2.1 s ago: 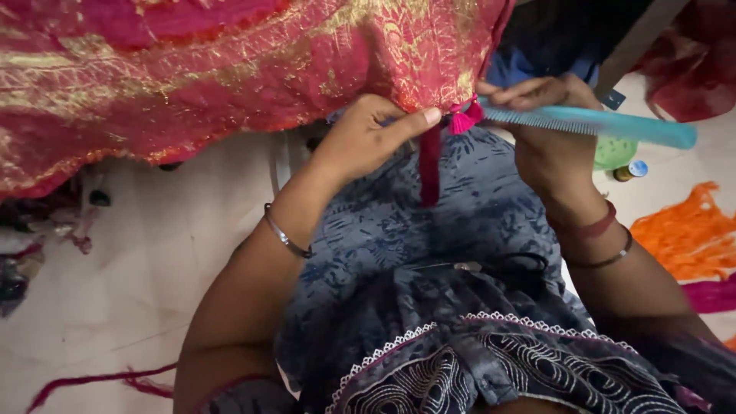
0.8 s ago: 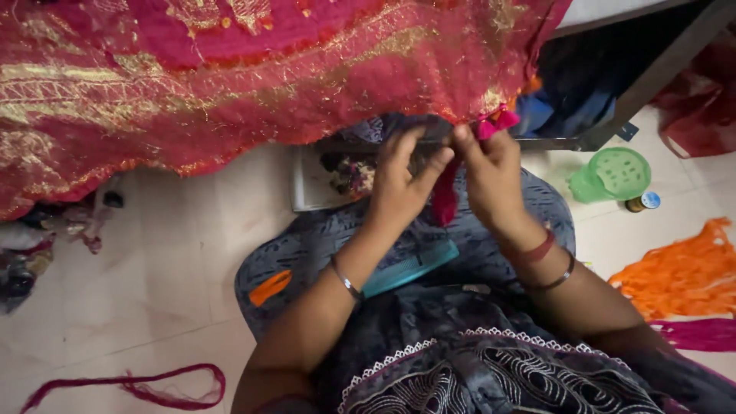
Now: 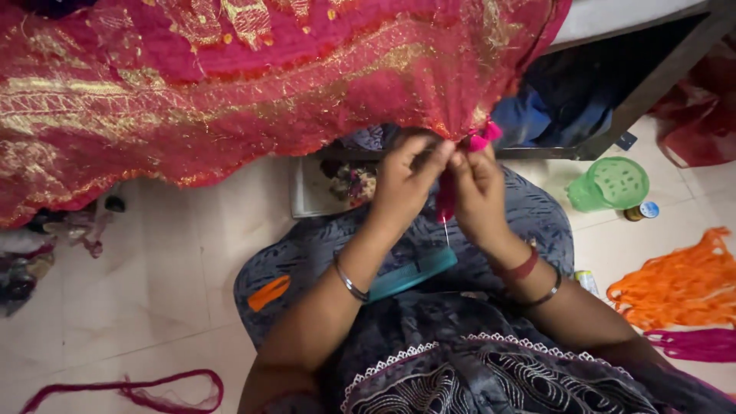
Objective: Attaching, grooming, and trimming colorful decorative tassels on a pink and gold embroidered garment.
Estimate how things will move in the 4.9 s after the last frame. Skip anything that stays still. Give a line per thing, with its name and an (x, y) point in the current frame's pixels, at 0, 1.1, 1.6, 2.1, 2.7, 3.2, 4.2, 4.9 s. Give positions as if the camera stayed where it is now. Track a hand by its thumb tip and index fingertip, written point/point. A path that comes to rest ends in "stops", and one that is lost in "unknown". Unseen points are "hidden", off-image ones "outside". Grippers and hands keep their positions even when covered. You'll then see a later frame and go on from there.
pink and gold embroidered garment: (265, 86) (253, 84) (236, 85) (244, 84) (267, 75) (277, 107) (273, 117) (254, 115)
magenta thread bundle with needle: (445, 198) (475, 179) hidden hidden (451, 178) (444, 186) (431, 202) hidden
left hand: (444, 147)/(442, 142) (463, 136)/(471, 133) (482, 135)/(476, 142) (481, 140)/(470, 140) (438, 142)/(446, 139) (454, 158)/(465, 151) (461, 153)/(464, 154) (429, 152)/(427, 136)
right hand: (457, 156)/(448, 165) (492, 168)/(490, 171) unknown

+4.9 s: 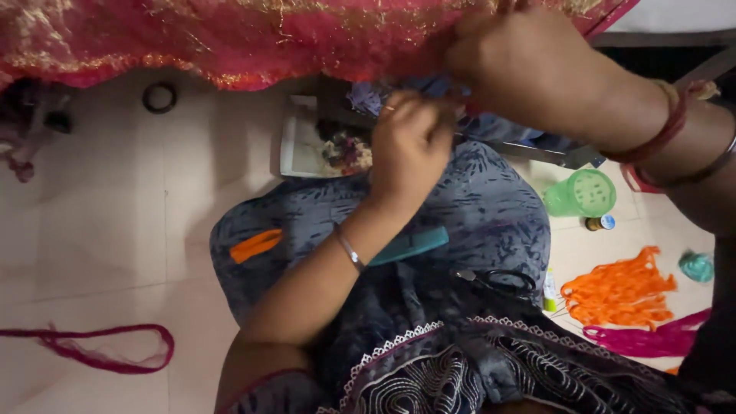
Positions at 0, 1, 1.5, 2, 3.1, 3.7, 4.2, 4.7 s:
pink and gold embroidered garment: (265, 37) (278, 15) (283, 18) (287, 4) (280, 24) (282, 18) stops
magenta thread bundle with needle: hidden hidden (430, 168) hidden (453, 153) hidden hidden hidden
left hand: (451, 111)/(452, 94) (450, 122)/(444, 114) (453, 122)/(454, 118) (455, 122)/(456, 112) (460, 103)/(453, 112) (472, 124)/(465, 120) (467, 127)/(464, 122) (460, 123)/(460, 111)
right hand: (465, 82)/(469, 72) (456, 108)/(443, 84) (501, 120)/(500, 104) (464, 108)/(461, 84) (479, 105)/(476, 110) (478, 107)/(482, 111) (494, 120)/(487, 109) (485, 118)/(480, 96)

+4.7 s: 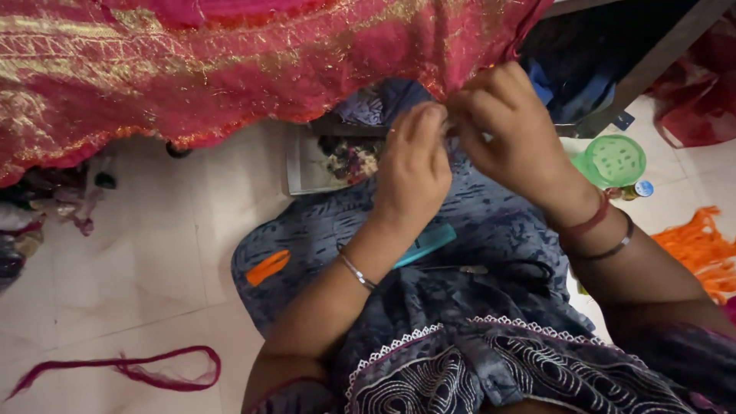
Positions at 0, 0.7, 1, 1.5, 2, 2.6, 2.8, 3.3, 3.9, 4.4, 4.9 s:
pink and gold embroidered garment: (253, 60) (263, 62) (263, 67) (256, 64) (258, 48) (249, 44) (250, 46) (257, 49) (264, 47) stops
magenta thread bundle with needle: hidden hidden (444, 145) (437, 148) (451, 150) (456, 150) (447, 157) (451, 155) (457, 157) (452, 146) (452, 146)
left hand: (441, 127)/(440, 115) (464, 151)/(461, 140) (438, 130)/(444, 102) (430, 110)/(424, 111) (456, 120)/(452, 120) (451, 120)/(452, 116) (445, 116)/(445, 117) (457, 114)/(450, 107) (473, 120)/(466, 115) (435, 109)/(433, 110) (447, 132)/(442, 132)
right hand: (465, 119)/(453, 99) (495, 106)/(495, 108) (470, 125)/(467, 122) (487, 116)/(464, 106) (499, 118)/(492, 108) (472, 110)/(480, 77) (464, 120)/(459, 105) (480, 110)/(490, 105) (485, 124)/(487, 116) (494, 107)/(507, 107) (502, 266)/(494, 251)

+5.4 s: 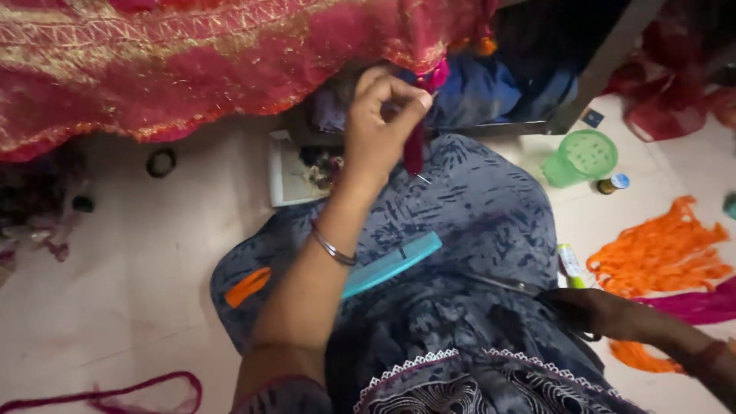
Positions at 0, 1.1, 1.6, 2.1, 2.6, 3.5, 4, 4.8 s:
pink and gold embroidered garment: (236, 58) (236, 72) (223, 109) stops
magenta thread bundle with needle: (414, 147) (400, 133) (399, 140) (399, 139) (364, 187) (314, 192) hidden hidden
orange thread bundle with needle: (247, 286) (247, 286) (247, 286) (247, 286) (247, 286) (247, 286) (218, 278) (417, 197)
black-handled scissors: (531, 290) (530, 167) (497, 119) (471, 110) (493, 183) (409, 234) stops
left hand: (421, 100)/(414, 100) (413, 70)/(409, 82) (408, 101)/(417, 102) (407, 101)/(417, 102) (375, 174)/(384, 178) (279, 211)/(286, 199) (284, 264)/(274, 247) (412, 211)/(411, 204)
right hand: (570, 322)/(552, 287) (558, 205)/(575, 194) (556, 152)/(564, 121) (535, 131)/(526, 92) (555, 217)/(550, 189) (404, 146)/(394, 142) (463, 132)/(471, 104) unknown

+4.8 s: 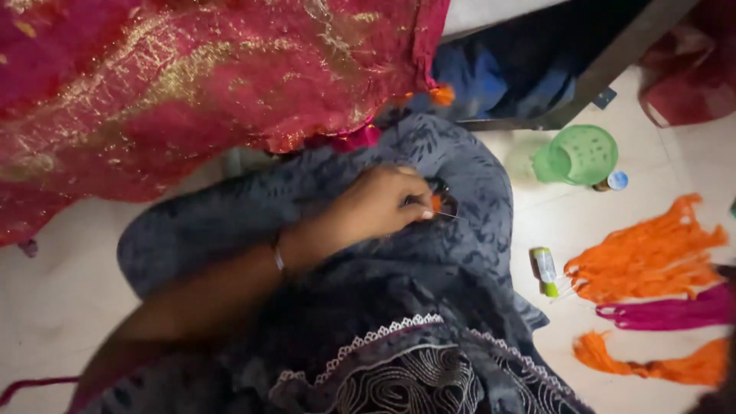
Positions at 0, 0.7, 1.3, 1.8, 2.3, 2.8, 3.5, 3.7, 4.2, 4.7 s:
pink and gold embroidered garment: (213, 86) (213, 86) (213, 86) (213, 86) (251, 62) (222, 72) (227, 66) (230, 62) (239, 63) (242, 69)
orange thread bundle with needle: (435, 204) hidden hidden (485, 202) hidden hidden (400, 181) (407, 177) (433, 165) (442, 145)
left hand: (426, 214)/(425, 206) (415, 251)/(415, 246) (434, 221)/(423, 177) (426, 132)/(404, 96) (440, 101)/(436, 105) (413, 136)/(412, 128) (414, 128)/(426, 142) (414, 124)/(426, 149) (435, 114)/(449, 131) (427, 112)/(448, 119)

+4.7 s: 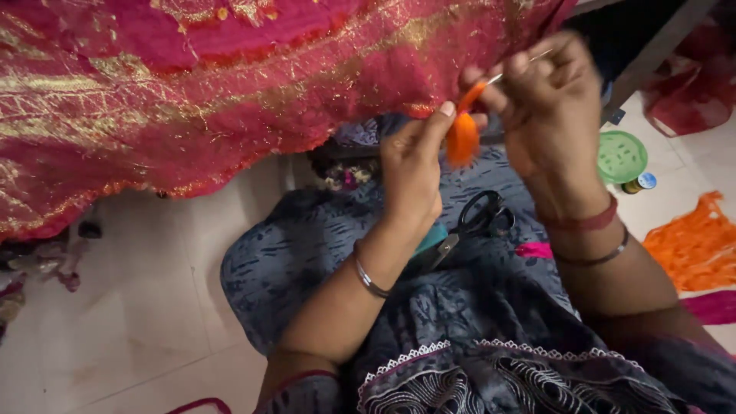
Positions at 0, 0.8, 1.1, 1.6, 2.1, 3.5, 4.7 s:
turquoise comb: (430, 239) (430, 239) (430, 239) (430, 239) (385, 290) (474, 160) (435, 242)
pink and gold embroidered garment: (265, 83) (252, 78) (247, 73) (249, 73) (254, 80) (250, 90) (243, 83)
orange thread bundle with needle: (463, 132) (449, 130) (444, 129) (445, 133) (446, 137) (426, 146) (436, 136)
left hand: (444, 107)/(464, 112) (447, 125)/(467, 125) (435, 126)/(442, 114) (455, 113)/(454, 115) (450, 109)/(450, 121) (443, 121)/(436, 139) (437, 150)/(450, 155)
right hand: (518, 54)/(533, 47) (494, 165)/(473, 146) (458, 99)/(440, 107) (451, 186)/(433, 185) (428, 261)/(411, 249) (541, 143)/(507, 133) (458, 117)/(435, 115)

